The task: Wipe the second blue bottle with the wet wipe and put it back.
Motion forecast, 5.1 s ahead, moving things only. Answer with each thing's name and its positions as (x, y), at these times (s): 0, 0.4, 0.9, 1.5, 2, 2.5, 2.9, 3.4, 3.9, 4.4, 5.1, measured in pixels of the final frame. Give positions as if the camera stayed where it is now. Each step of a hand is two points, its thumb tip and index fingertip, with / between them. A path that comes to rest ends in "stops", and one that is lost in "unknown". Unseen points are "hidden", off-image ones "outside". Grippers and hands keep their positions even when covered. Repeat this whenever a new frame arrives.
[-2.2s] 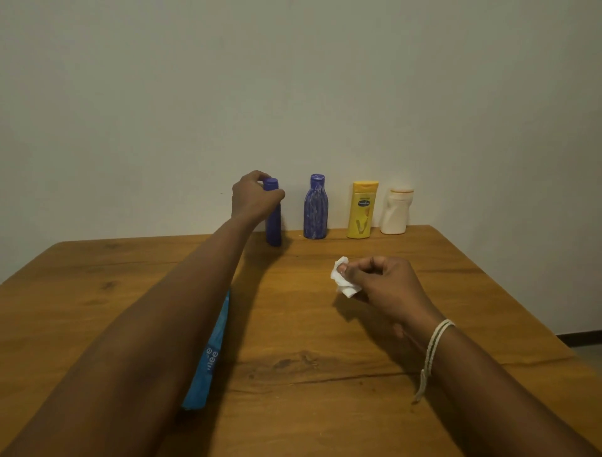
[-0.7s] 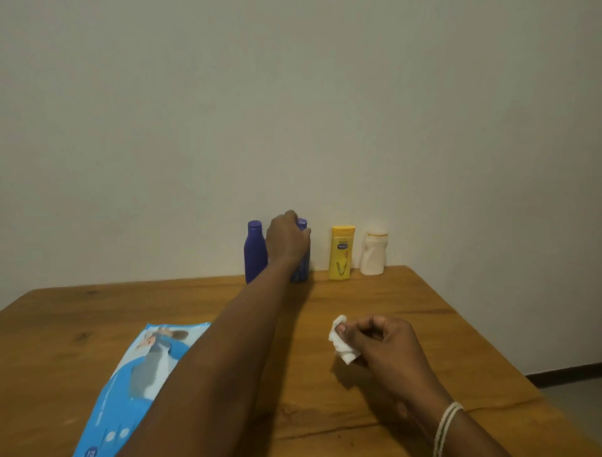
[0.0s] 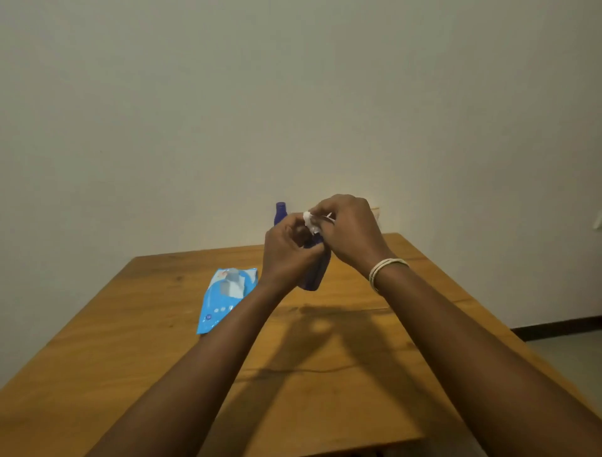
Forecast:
blue plastic bottle: (315, 262) (258, 286) (242, 283) (256, 283) (255, 284) (232, 230) (225, 237) (214, 259) (249, 280) (248, 288) (239, 281)
white wet wipe: (312, 222) (281, 227) (290, 231) (277, 249) (271, 254) (263, 264) (280, 250) (289, 274) (261, 264) (256, 257) (276, 285)
left hand: (325, 242)/(316, 219) (291, 235)/(269, 199) (266, 189)/(277, 186) (247, 191)/(282, 206) (251, 193)/(280, 208) (208, 164)/(233, 175) (203, 161)/(235, 170) (207, 154)/(258, 179) (263, 191)/(294, 206) (242, 198)/(273, 198) (234, 192)/(250, 187)
right hand: (313, 214)/(308, 213) (279, 218)/(274, 213) (291, 220)/(281, 213) (279, 244)/(281, 230) (272, 243)/(275, 231) (261, 264)/(260, 242) (279, 242)/(275, 231) (289, 268)/(279, 256) (269, 255)/(270, 246) (258, 253)/(266, 232) (278, 278)/(277, 265)

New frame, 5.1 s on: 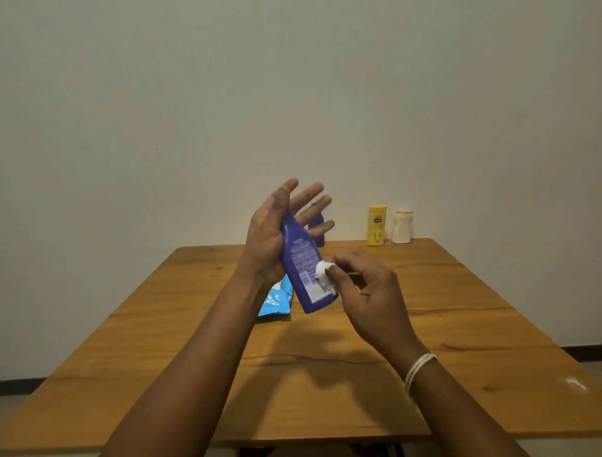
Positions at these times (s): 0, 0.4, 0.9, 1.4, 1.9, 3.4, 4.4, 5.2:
blue plastic bottle: (304, 262) (298, 241) (301, 232) (309, 251) (317, 257) (319, 268) (300, 233) (353, 237)
white wet wipe: (325, 273) (300, 271) (340, 265) (340, 268) (328, 246) (316, 254) (336, 269) (378, 269)
left hand: (290, 187)/(301, 184) (291, 180)/(297, 185) (264, 166)/(268, 168) (311, 190)/(292, 179) (320, 183)/(317, 216) (302, 203)/(341, 218) (240, 201)/(266, 197) (368, 220)/(359, 221)
right hand: (328, 266)/(325, 255) (303, 272)/(303, 253) (346, 253)/(345, 243) (339, 255)/(329, 254) (332, 237)/(336, 229) (317, 241)/(321, 235) (340, 251)/(339, 250) (377, 254)/(378, 256)

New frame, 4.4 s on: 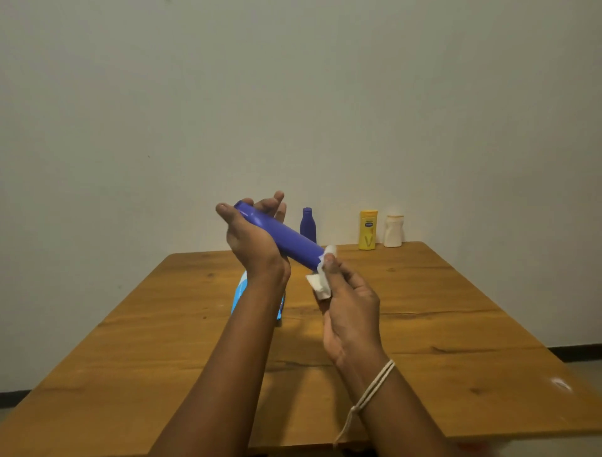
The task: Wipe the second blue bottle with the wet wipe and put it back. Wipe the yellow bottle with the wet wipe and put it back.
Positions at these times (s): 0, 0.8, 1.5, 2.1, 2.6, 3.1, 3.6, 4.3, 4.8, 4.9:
blue plastic bottle: (285, 238) (341, 242) (340, 227) stops
yellow lotion bottle: (368, 230) (368, 230) (368, 230) (368, 230) (372, 228) (376, 236) (346, 266) (337, 258) (306, 240) (313, 247)
white wet wipe: (323, 274) (368, 272) (374, 263) (381, 262) (386, 260) (410, 223) (364, 238) (334, 226) (311, 279) (312, 265)
left hand: (228, 208)/(254, 203) (358, 225)/(349, 225) (345, 217)/(333, 206) (352, 213)/(340, 200) (377, 219)/(369, 213) (378, 235)/(376, 222) (359, 251)/(351, 240) (324, 228)/(332, 219) (288, 210)/(311, 211) (295, 216)/(317, 215)
right hand: (327, 256)/(325, 255) (367, 258)/(368, 260) (373, 255)/(373, 254) (381, 254)/(381, 253) (386, 252)/(387, 251) (414, 216)/(416, 212) (369, 232)/(366, 225) (341, 221)/(339, 214) (317, 283)/(312, 269) (321, 264)/(319, 249)

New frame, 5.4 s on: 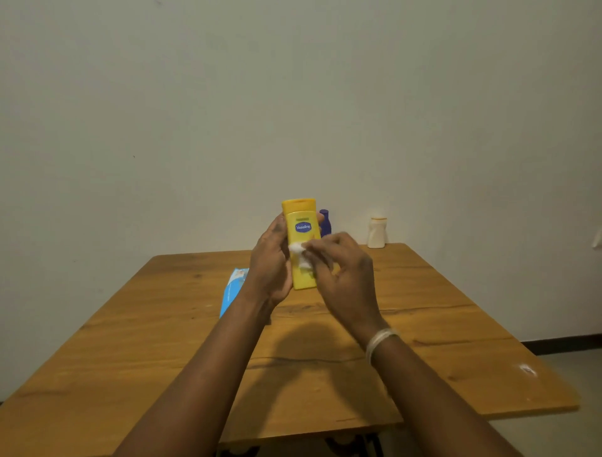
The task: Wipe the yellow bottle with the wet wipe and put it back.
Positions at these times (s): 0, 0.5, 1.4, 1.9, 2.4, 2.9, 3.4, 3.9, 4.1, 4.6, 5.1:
yellow lotion bottle: (303, 243) (302, 234) (294, 240) (298, 253) (302, 266) (296, 254) (272, 241) (281, 246) (295, 251) (288, 254) (287, 254)
white wet wipe: (301, 253) (302, 259) (311, 259) (297, 230) (291, 229) (299, 255) (298, 256) (307, 267) (312, 257) (307, 272) (285, 253)
left hand: (283, 219)/(305, 217) (281, 212)/(298, 211) (279, 211)/(301, 221) (283, 213)/(317, 217) (282, 220)/(304, 211) (279, 217)/(296, 211) (240, 226)/(248, 218) (247, 222)/(257, 210) (269, 220)/(282, 210) (260, 218)/(281, 226) (272, 214)/(298, 221)
right hand: (309, 251)/(308, 239) (309, 256)/(310, 243) (318, 255)/(314, 244) (305, 225)/(305, 215) (298, 228)/(296, 214) (302, 250)/(300, 243) (305, 255)/(308, 245) (313, 262)/(315, 256) (317, 249)/(319, 241) (312, 267)/(307, 257) (293, 255)/(289, 244)

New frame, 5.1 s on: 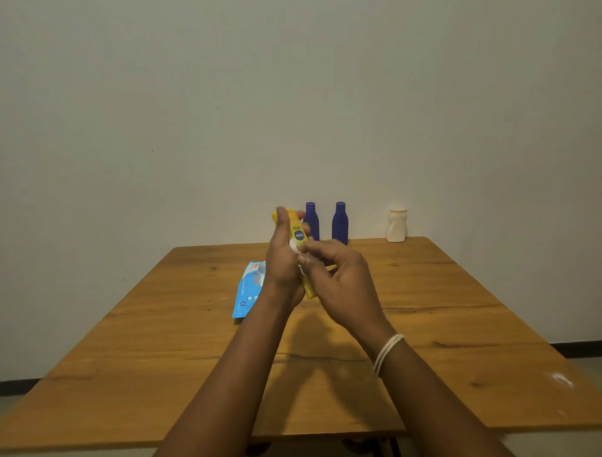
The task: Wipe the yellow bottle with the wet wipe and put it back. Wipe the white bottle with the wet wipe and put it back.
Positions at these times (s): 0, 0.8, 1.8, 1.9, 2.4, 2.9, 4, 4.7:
yellow lotion bottle: (298, 251) (331, 250) (372, 223) stops
white plastic bottle: (397, 225) (397, 225) (397, 225) (397, 225) (397, 225) (399, 228) (373, 267) (354, 256)
white wet wipe: (296, 250) (354, 282) (407, 271) (407, 271) (413, 271) (423, 260) (373, 244) (347, 243)
left hand: (283, 209)/(311, 216) (320, 219)/(315, 220) (373, 218)/(371, 204) (372, 217)/(369, 204) (371, 217)/(367, 196) (404, 217)/(400, 208) (387, 257)/(371, 214) (333, 232)/(345, 217)
right hand: (304, 252)/(300, 240) (357, 274)/(355, 270) (412, 266)/(408, 263) (411, 268)/(408, 264) (418, 268)/(416, 263) (420, 262)/(418, 258) (381, 236)/(377, 230) (356, 249)/(353, 240)

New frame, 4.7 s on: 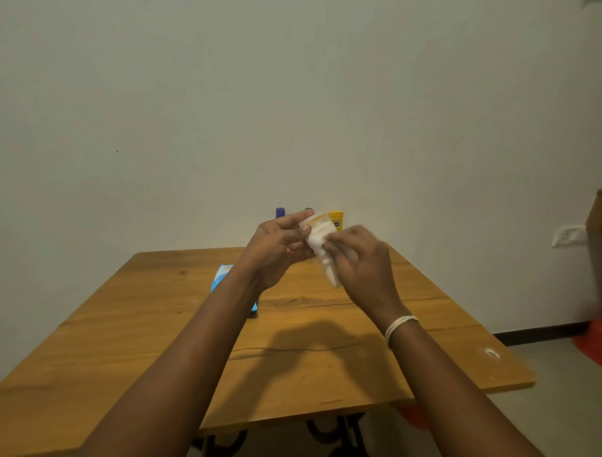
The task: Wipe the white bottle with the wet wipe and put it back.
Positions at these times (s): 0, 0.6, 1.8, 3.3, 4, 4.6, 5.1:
white plastic bottle: (326, 250) (311, 269) (297, 232) (290, 269) (281, 256) (284, 250) (296, 272)
white wet wipe: (320, 239) (301, 264) (314, 255) (288, 236) (289, 248) (314, 268) (298, 259)
left hand: (307, 230)/(317, 217) (313, 232)/(312, 236) (272, 217)/(265, 216) (273, 216)/(306, 230) (255, 209)/(281, 214) (244, 210)/(258, 211) (282, 231)/(304, 240)
right hand: (328, 244)/(325, 237) (308, 281)/(303, 266) (321, 253)/(324, 245) (294, 232)/(294, 223) (295, 241)/(293, 233) (317, 260)/(320, 253) (303, 251)/(302, 243)

